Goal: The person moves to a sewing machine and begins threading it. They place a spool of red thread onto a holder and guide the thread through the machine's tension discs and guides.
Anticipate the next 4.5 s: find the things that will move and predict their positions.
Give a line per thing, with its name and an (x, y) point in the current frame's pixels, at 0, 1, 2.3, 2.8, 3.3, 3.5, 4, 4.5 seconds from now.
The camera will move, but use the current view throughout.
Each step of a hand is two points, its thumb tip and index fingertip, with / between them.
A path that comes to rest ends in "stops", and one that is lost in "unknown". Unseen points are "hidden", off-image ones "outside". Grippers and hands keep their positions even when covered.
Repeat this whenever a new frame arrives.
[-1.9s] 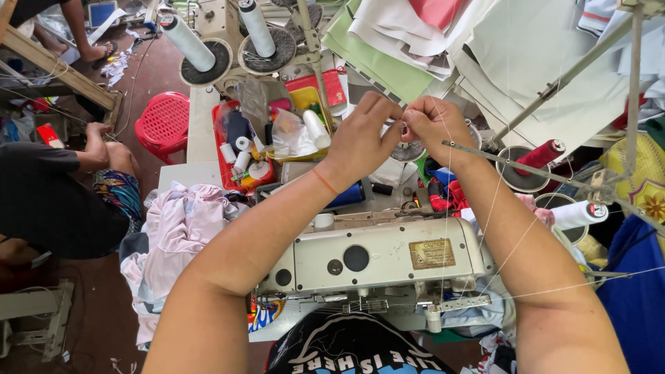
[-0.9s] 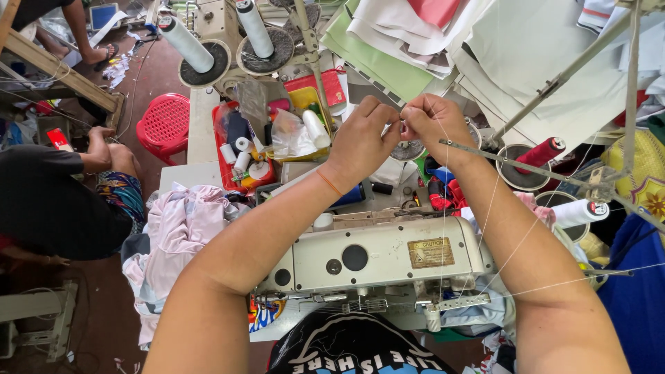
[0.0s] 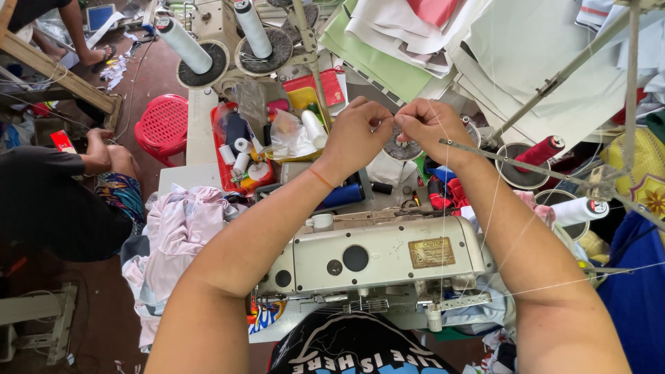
left hand: (392, 122)/(388, 122) (398, 124)/(400, 114) (401, 123)/(398, 115) (402, 124)/(397, 119) (403, 124)/(400, 117) (401, 122)/(399, 119) (391, 113)/(391, 116) (388, 114)/(388, 116)
right hand: (399, 120)/(395, 121) (405, 112)/(402, 118) (406, 112)/(405, 115) (406, 112)/(404, 116) (406, 113)/(404, 117) (406, 116)/(403, 119) (402, 115)/(400, 121) (409, 102)/(408, 110)

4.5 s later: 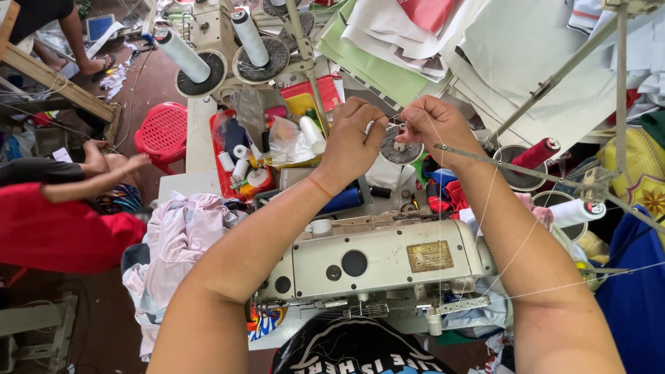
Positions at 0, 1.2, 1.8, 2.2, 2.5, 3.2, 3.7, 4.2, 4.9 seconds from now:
thin sewing thread strand: (394, 123) (468, 31) (502, 94) (506, 100) (509, 130) (506, 129) (503, 131) (497, 130) (462, 126)
left hand: (383, 120)/(383, 121) (357, 157)/(352, 163) (394, 191)/(384, 198) (490, 111)/(500, 84) (500, 138)/(494, 146) (500, 137)/(496, 144) (497, 140)/(481, 141) (480, 131)/(479, 142) (461, 130)/(461, 135)
right hand: (404, 107)/(403, 114) (467, 44)/(479, 14) (507, 86)/(503, 92) (513, 94)/(509, 100) (533, 91)/(524, 100) (528, 90)/(522, 101) (524, 94)/(518, 105) (528, 90)/(522, 99) (469, 134)/(461, 126)

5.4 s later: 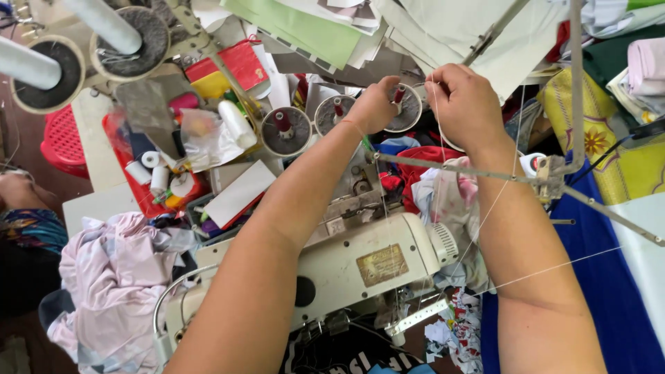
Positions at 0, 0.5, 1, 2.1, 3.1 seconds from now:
small dark red thread spool: (399, 97) (401, 96) (401, 94) (426, 62) (404, 75)
thin sewing thread strand: (424, 83) (427, 82) (427, 75) (433, 54) (416, 65)
left hand: (389, 107)/(398, 79) (395, 96)/(396, 100) (405, 106)/(399, 84) (435, 78)/(424, 57) (400, 86)/(398, 89)
right hand: (431, 86)/(428, 87) (434, 80)/(432, 79) (430, 71)/(433, 68) (437, 46)/(434, 44) (415, 61)/(419, 61)

